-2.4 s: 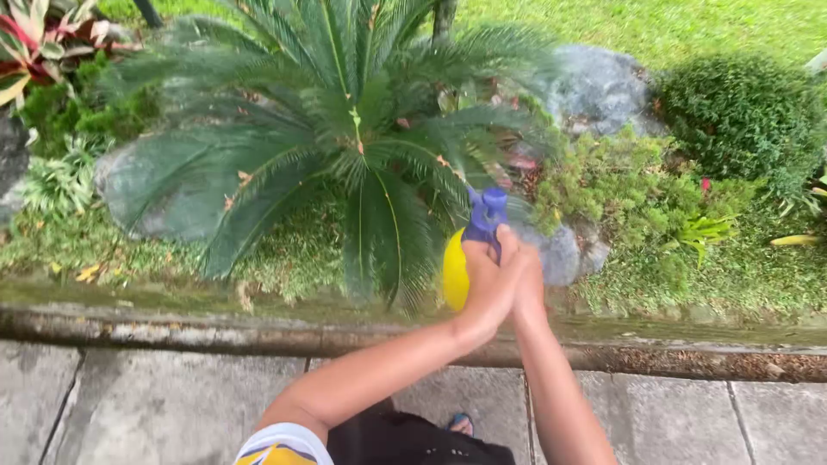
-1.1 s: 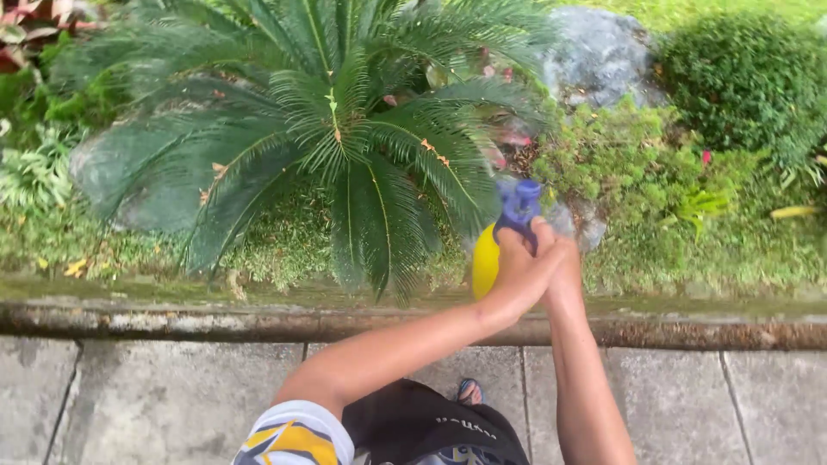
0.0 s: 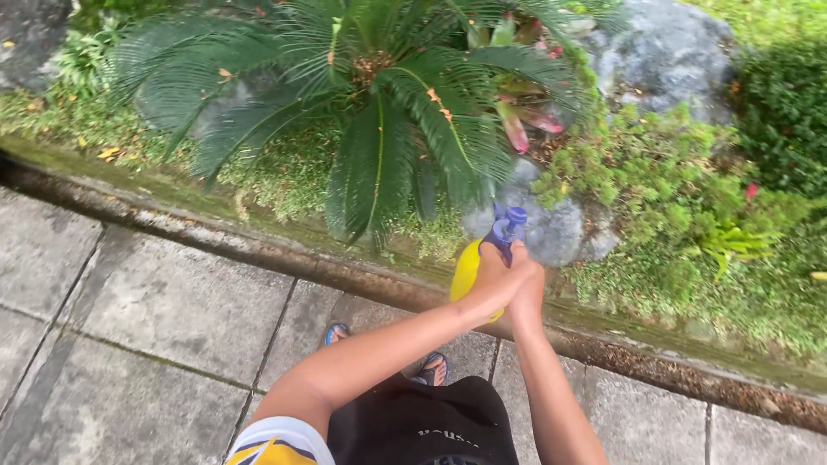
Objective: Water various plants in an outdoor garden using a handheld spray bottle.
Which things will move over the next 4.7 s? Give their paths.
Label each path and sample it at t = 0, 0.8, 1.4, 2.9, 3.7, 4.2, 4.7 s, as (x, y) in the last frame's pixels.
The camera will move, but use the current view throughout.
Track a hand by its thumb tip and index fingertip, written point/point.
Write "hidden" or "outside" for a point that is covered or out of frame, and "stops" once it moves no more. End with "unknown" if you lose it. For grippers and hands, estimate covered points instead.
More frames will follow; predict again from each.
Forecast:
yellow spray bottle with blue pump top: (485, 260) (450, 273) (385, 258) (447, 172) (584, 250) (567, 272) (635, 289)
left hand: (524, 254)/(506, 249) (480, 256)/(466, 257) (411, 233)/(398, 242) (490, 140)/(471, 154) (634, 240)/(608, 244) (605, 258)/(587, 262) (665, 280)/(639, 276)
right hand: (518, 244)/(501, 265) (466, 255)/(468, 265) (398, 235)/(399, 247) (474, 146)/(472, 179) (618, 236)/(598, 256) (589, 256)/(577, 276) (649, 275)/(628, 292)

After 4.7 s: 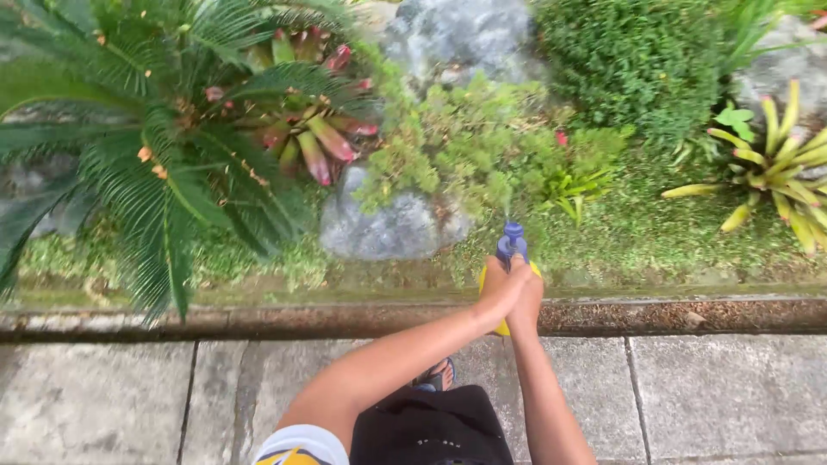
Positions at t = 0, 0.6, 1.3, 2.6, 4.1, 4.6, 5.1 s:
yellow spray bottle with blue pump top: (509, 275) (378, 236) (368, 201) (361, 190) (369, 220) (357, 204) (347, 197)
left hand: (526, 262)/(509, 261) (397, 219)/(393, 226) (377, 209)/(366, 213) (368, 200)/(371, 192) (397, 216)/(384, 195) (383, 217)/(373, 202) (385, 209)/(368, 184)
right hand: (518, 258)/(509, 277) (411, 222)/(402, 237) (380, 215)/(380, 227) (363, 185)/(372, 195) (398, 192)/(406, 213) (373, 181)/(382, 204) (364, 175)/(373, 198)

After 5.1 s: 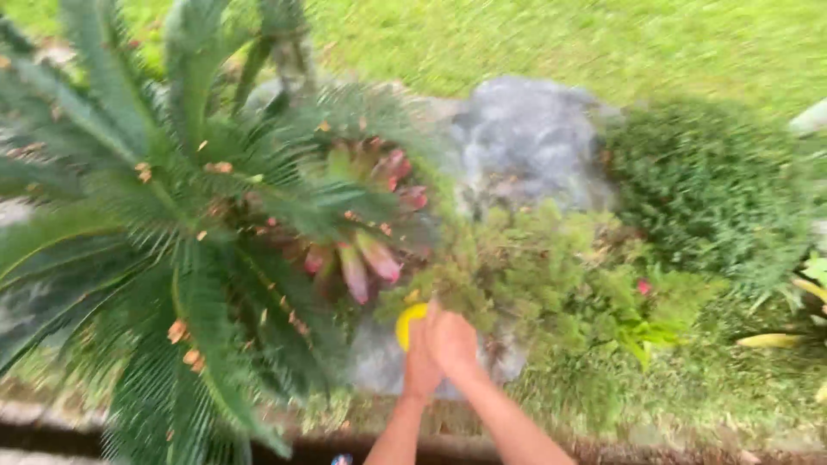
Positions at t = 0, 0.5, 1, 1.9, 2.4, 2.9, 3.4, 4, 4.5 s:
yellow spray bottle with blue pump top: (416, 327) (435, 304) (419, 322) (402, 349) (396, 343) (407, 328) (399, 326) (398, 332) (400, 319)
left hand: (462, 345)/(442, 312) (469, 328)/(447, 293) (450, 350)/(432, 315) (444, 358)/(419, 317) (432, 350)/(408, 314) (432, 351)/(415, 317) (433, 344)/(408, 318) (434, 347)/(416, 317) (437, 341)/(410, 299)
right hand: (440, 304)/(444, 326) (453, 285)/(452, 309) (424, 313)/(428, 331) (418, 321)/(424, 334) (393, 332)/(397, 349) (413, 317)/(416, 330) (410, 311)/(414, 331) (415, 306)/(418, 331) (414, 296)/(416, 322)

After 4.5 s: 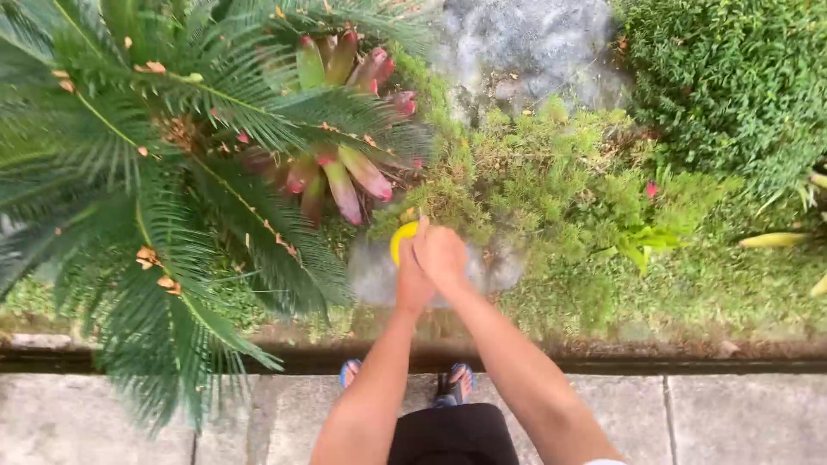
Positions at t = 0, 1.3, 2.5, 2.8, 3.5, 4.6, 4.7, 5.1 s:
yellow spray bottle with blue pump top: (408, 243) (406, 248) (533, 389) (545, 405) outside outside outside outside
left hand: (448, 263)/(418, 223) (437, 262)/(417, 239) (552, 382)/(530, 373) (572, 392)/(546, 380) (642, 450)/(599, 430) outside outside outside
right hand: (422, 219)/(426, 246) (437, 223)/(431, 241) (537, 378)/(514, 379) (563, 385)/(543, 384) (619, 446)/(597, 454) outside outside outside

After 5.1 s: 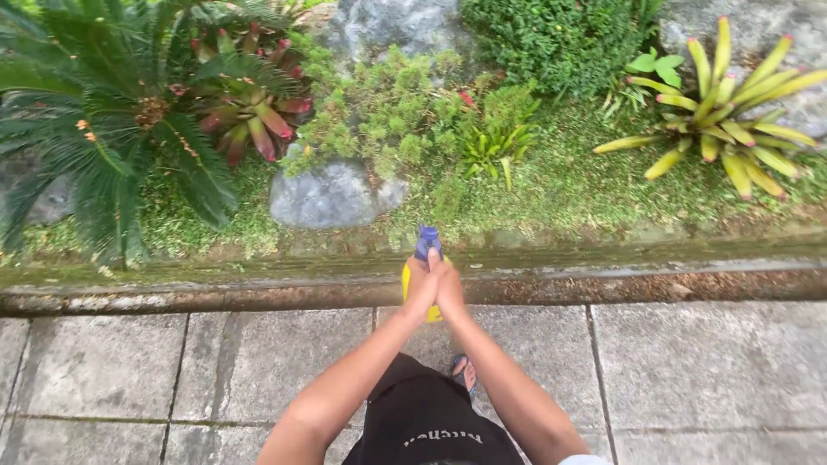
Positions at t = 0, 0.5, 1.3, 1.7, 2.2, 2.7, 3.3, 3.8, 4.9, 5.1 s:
yellow spray bottle with blue pump top: (424, 275) (534, 223) (554, 226) (608, 225) (583, 198) (638, 132) (627, 201) (637, 192) (572, 233) (544, 239)
left hand: (445, 264)/(429, 264) (557, 206)/(549, 210) (581, 210)/(563, 209) (617, 214)/(597, 213) (615, 175)/(596, 178) (679, 110)/(652, 107) (659, 170)/(634, 163) (645, 166)/(624, 173) (558, 191)/(546, 205) (523, 204)/(516, 219)
right hand: (433, 252)/(425, 267) (548, 194)/(532, 211) (576, 206)/(557, 218) (608, 205)/(593, 220) (602, 179)/(588, 197) (667, 104)/(643, 124) (630, 177)/(621, 187) (636, 169)/(628, 184) (554, 211)/(552, 221) (525, 216)/(524, 222)

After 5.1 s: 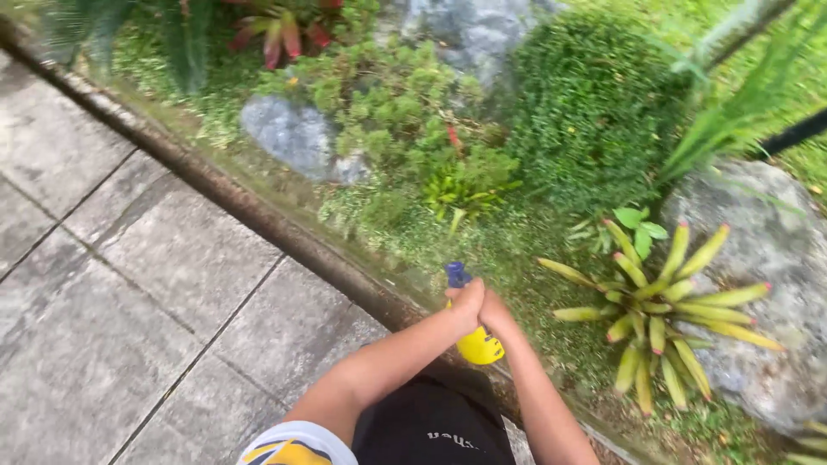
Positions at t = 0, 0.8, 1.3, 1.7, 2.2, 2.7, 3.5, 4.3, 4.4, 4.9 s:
yellow spray bottle with blue pump top: (472, 320) (387, 231) (474, 284) (566, 361) (597, 434) outside outside outside outside (805, 436)
left hand: (477, 279)/(465, 286) (410, 215)/(397, 217) (492, 273)/(479, 269) (582, 351)/(568, 338) (621, 425)/(607, 408) outside/(587, 457) outside outside outside outside/(811, 412)
right hand: (468, 290)/(467, 293) (407, 220)/(404, 232) (487, 275)/(474, 281) (579, 353)/(566, 348) (605, 413)/(593, 413) outside outside outside outside outside/(800, 420)

